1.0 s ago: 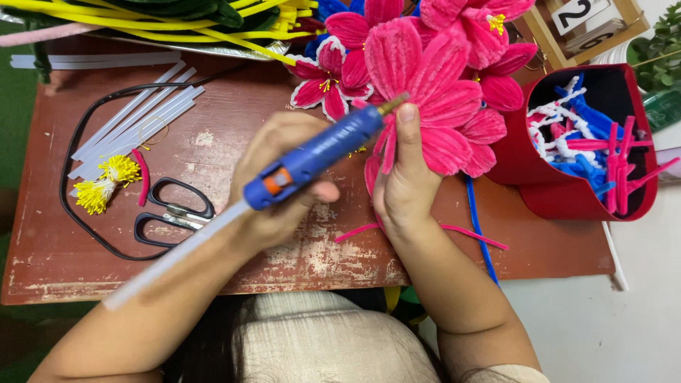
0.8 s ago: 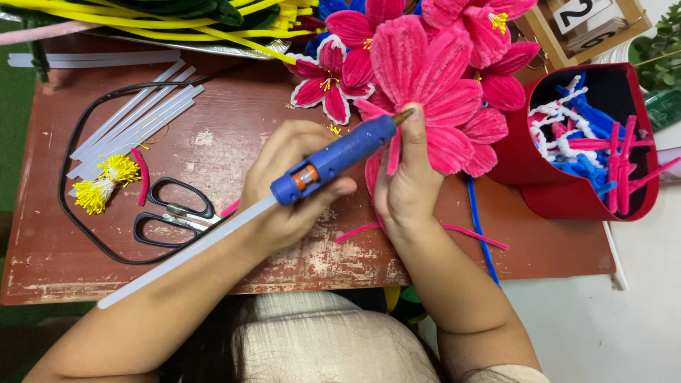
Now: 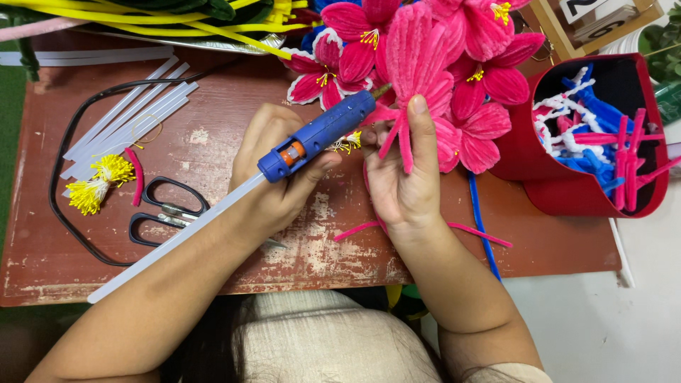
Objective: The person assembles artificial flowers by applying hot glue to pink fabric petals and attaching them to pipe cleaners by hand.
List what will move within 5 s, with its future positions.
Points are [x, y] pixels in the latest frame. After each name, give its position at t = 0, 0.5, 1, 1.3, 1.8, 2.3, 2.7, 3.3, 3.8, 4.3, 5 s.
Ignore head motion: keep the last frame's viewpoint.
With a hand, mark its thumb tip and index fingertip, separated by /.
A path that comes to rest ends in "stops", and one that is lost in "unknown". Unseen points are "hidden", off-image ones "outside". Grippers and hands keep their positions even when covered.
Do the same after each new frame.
blue hot glue gun: [318, 135] [317, 132] [317, 131] [318, 133] [322, 135] [328, 140] [331, 141] [319, 137] [208, 83] [243, 124] [228, 130]
large unfinished pink flower: [418, 85] [418, 84] [418, 84] [417, 84] [417, 84] [416, 85] [417, 85] [417, 86] [466, 84] [490, 87] [526, 99]
single pink petal with stem: [372, 182] [372, 182] [372, 182] [372, 182] [372, 182] [372, 182] [372, 182] [372, 182] [372, 182] [372, 182] [390, 187]
left hand: [334, 160]/[306, 150] [333, 156]/[307, 149] [332, 155]/[306, 148] [334, 158]/[302, 155] [337, 157]/[303, 156] [341, 160]/[309, 158] [343, 162]/[311, 164] [334, 154]/[302, 159] [236, 121]/[241, 123] [248, 147]/[236, 131] [403, 218]/[387, 186]
right hand: [416, 101]/[404, 106] [416, 101]/[404, 110] [416, 102]/[401, 110] [416, 102]/[402, 111] [416, 100]/[398, 109] [414, 101]/[399, 112] [414, 102]/[406, 109] [412, 101]/[401, 99] [450, 98]/[479, 66] [478, 97]/[485, 72] [512, 104]/[510, 104]

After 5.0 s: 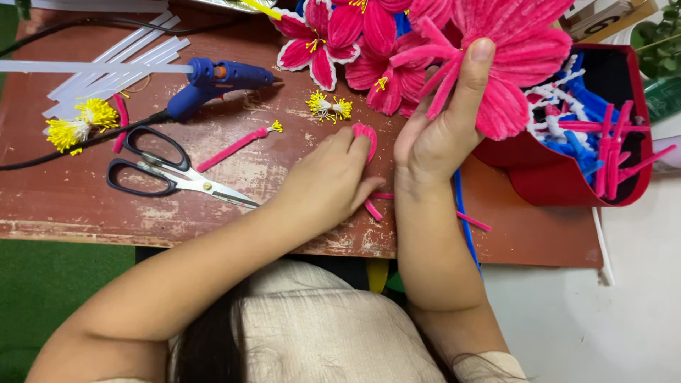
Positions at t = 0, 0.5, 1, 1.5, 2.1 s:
large unfinished pink flower: [495, 48] [508, 29] [473, 9] [411, 15] [371, 45]
single pink petal with stem: [365, 147] [339, 117] [313, 52] [306, 17] [276, 49]
left hand: [380, 184]/[365, 150] [341, 134]/[335, 124] [330, 75]/[310, 63] [304, 50]/[293, 24] [301, 72]/[279, 44]
right hand: [481, 52]/[480, 54] [501, 41]/[490, 28] [459, 15]/outside [394, 26]/[419, 11] [355, 71]/[344, 69]

